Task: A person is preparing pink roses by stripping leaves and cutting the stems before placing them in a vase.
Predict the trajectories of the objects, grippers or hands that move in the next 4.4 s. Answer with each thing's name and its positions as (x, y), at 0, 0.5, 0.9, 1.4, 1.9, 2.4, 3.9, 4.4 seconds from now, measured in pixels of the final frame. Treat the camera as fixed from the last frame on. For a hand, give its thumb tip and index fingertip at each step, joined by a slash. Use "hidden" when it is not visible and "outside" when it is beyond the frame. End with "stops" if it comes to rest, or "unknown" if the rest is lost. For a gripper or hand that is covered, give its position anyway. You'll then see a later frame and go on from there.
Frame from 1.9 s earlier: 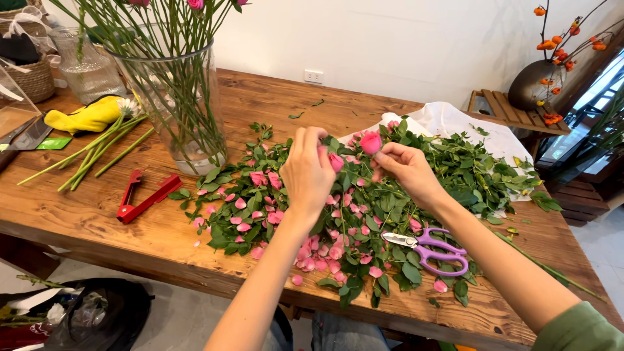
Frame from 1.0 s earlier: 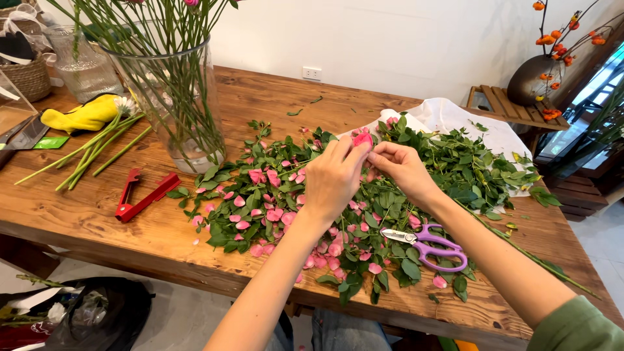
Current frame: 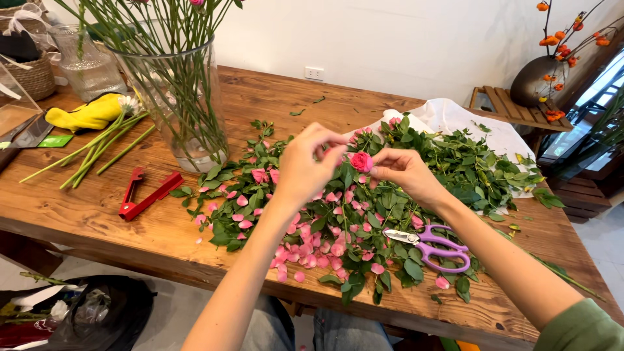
rose stem with deep pink blooms: (449, 200) (450, 198) (452, 199) (451, 198) (435, 210) (422, 202) outside hidden
left hand: (343, 149)/(349, 145) (365, 160)/(356, 161) (367, 161)/(359, 162) (362, 160)/(361, 167) (360, 213)/(353, 205) (399, 189)/(403, 194) outside (180, 41)/(166, 44)
right hand: (370, 171)/(367, 168) (365, 170)/(362, 165) (366, 170)/(363, 165) (374, 160)/(372, 159) (393, 162)/(386, 163) (374, 150)/(356, 143) outside outside

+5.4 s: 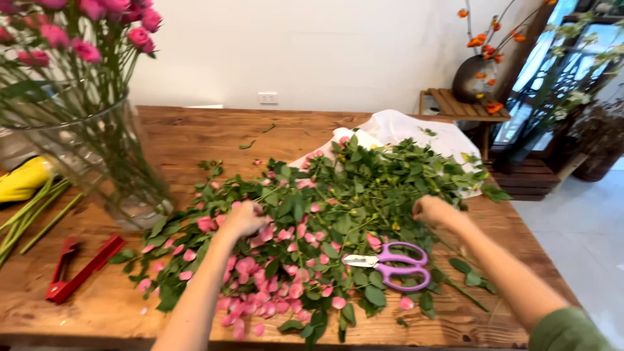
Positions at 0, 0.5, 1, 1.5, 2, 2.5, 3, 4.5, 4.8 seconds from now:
spray rose stem with light pink buds: (419, 213) (425, 192) (371, 198) (353, 208) (336, 225) (326, 226) (342, 224) (362, 193) (350, 203)
leafy rose stem with small pink buds: hidden hidden hidden hidden hidden (411, 231) (424, 176) (405, 214) (405, 214)
left hand: (272, 221)/(266, 215) (272, 196)/(269, 190) (317, 168)/(324, 172) (310, 180)/(306, 183) (303, 192)/(296, 192) (283, 195)/(276, 196) (308, 192)/(302, 193) (310, 187)/(286, 176) (301, 184)/(296, 184)
right hand: (411, 218)/(412, 215) (427, 188)/(417, 195) (397, 212)/(392, 208) (392, 227)/(397, 246) (392, 250)/(387, 255) (396, 240)/(399, 238) (418, 178)/(412, 180) (360, 197)/(354, 191) (350, 209)/(346, 202)

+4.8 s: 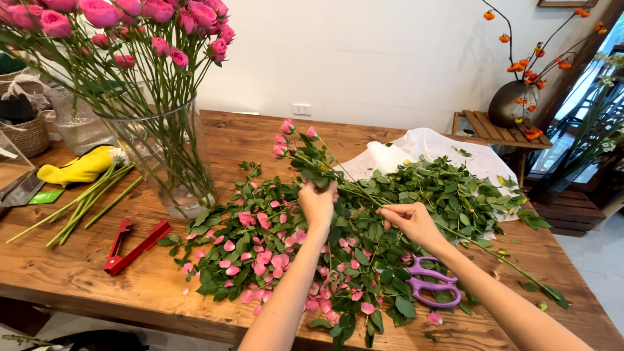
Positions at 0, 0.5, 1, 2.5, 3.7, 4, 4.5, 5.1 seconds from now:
spray rose stem with light pink buds: (382, 208) (375, 211) (378, 210) (367, 208) (281, 207) (288, 207) (295, 209) (342, 237)
purple-handled scissors: (419, 279) (419, 279) (419, 279) (419, 279) (416, 282) (424, 253) (411, 247) (437, 262)
left hand: (336, 185)/(330, 184) (316, 176)/(312, 175) (317, 192)/(302, 182) (326, 202)/(327, 195) (235, 197)/(240, 201) (239, 194)/(243, 199) (251, 196)/(256, 200) (322, 213)/(324, 217)
right hand: (382, 213)/(378, 206) (373, 218)/(370, 211) (377, 212)/(372, 211) (362, 216)/(359, 211) (433, 295)/(411, 270) (413, 263)/(410, 249) (396, 235)/(402, 258) (429, 233)/(422, 226)

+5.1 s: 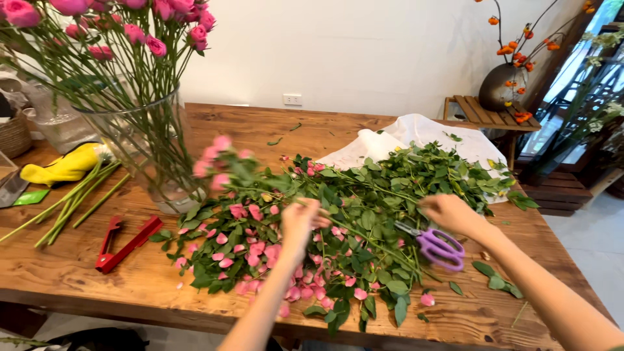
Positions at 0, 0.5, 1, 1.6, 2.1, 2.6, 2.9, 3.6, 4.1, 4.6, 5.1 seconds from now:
spray rose stem with light pink buds: (336, 224) (387, 218) (375, 231) (374, 233) (371, 228) stops
left hand: (315, 201)/(317, 205) (367, 223)/(364, 230) (329, 201)/(324, 197) (337, 228)/(345, 232) (332, 209)/(324, 197) (340, 209)/(344, 216) (349, 206)/(346, 189) (348, 219)/(346, 229) (329, 196)/(316, 181) (333, 193)/(302, 174) (336, 195)/(332, 198)
right hand: (422, 217)/(415, 210) (381, 220)/(378, 220) (362, 226)/(363, 226) (361, 227)/(360, 229) (359, 220)/(359, 220) (358, 220)/(358, 220) (361, 219)/(358, 214) (360, 212)/(354, 211) (366, 216)/(358, 214) (367, 213)/(357, 212) (360, 214)/(353, 211)

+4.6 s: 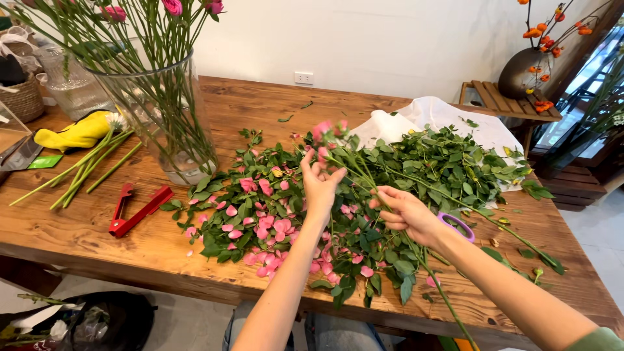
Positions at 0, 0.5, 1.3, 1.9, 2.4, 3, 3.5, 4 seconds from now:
left hand: (346, 172)/(315, 151) (349, 174)/(344, 176) (338, 163)/(322, 153) (359, 188)/(360, 187) (330, 166)/(325, 156) (327, 163)/(305, 154) (326, 163)/(318, 153) (344, 178)/(347, 173)
right hand: (379, 193)/(369, 192) (373, 193)/(365, 191) (365, 201)/(363, 192) (366, 191)/(367, 183) (376, 196)/(371, 189) (372, 193)/(368, 187) (384, 181)/(375, 179) (380, 181)/(374, 177)

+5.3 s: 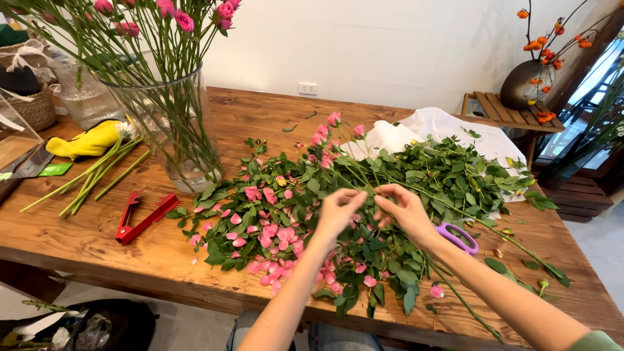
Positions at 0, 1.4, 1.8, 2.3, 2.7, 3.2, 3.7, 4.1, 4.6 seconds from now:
spray rose stem with light pink buds: (390, 207) (279, 190) (287, 195) (297, 206) stops
purple-handled scissors: (444, 236) (446, 237) (412, 207) (397, 208) (394, 208) (407, 212) (412, 198) (411, 202) (410, 214)
left hand: (367, 193)/(361, 194) (300, 175)/(300, 178) (315, 183)/(313, 184) (333, 194)/(332, 194) (335, 198)/(335, 198) (324, 192)/(322, 195) (325, 192)/(322, 194) (329, 193)/(325, 194) (327, 189)/(322, 191)
right hand: (376, 200)/(374, 194) (447, 249)/(442, 225) (387, 212)/(396, 201) (371, 213)/(388, 199) (372, 218)/(386, 203) (388, 206)/(387, 215) (388, 209)/(403, 192) (392, 210)/(401, 192) (385, 214)/(388, 220)

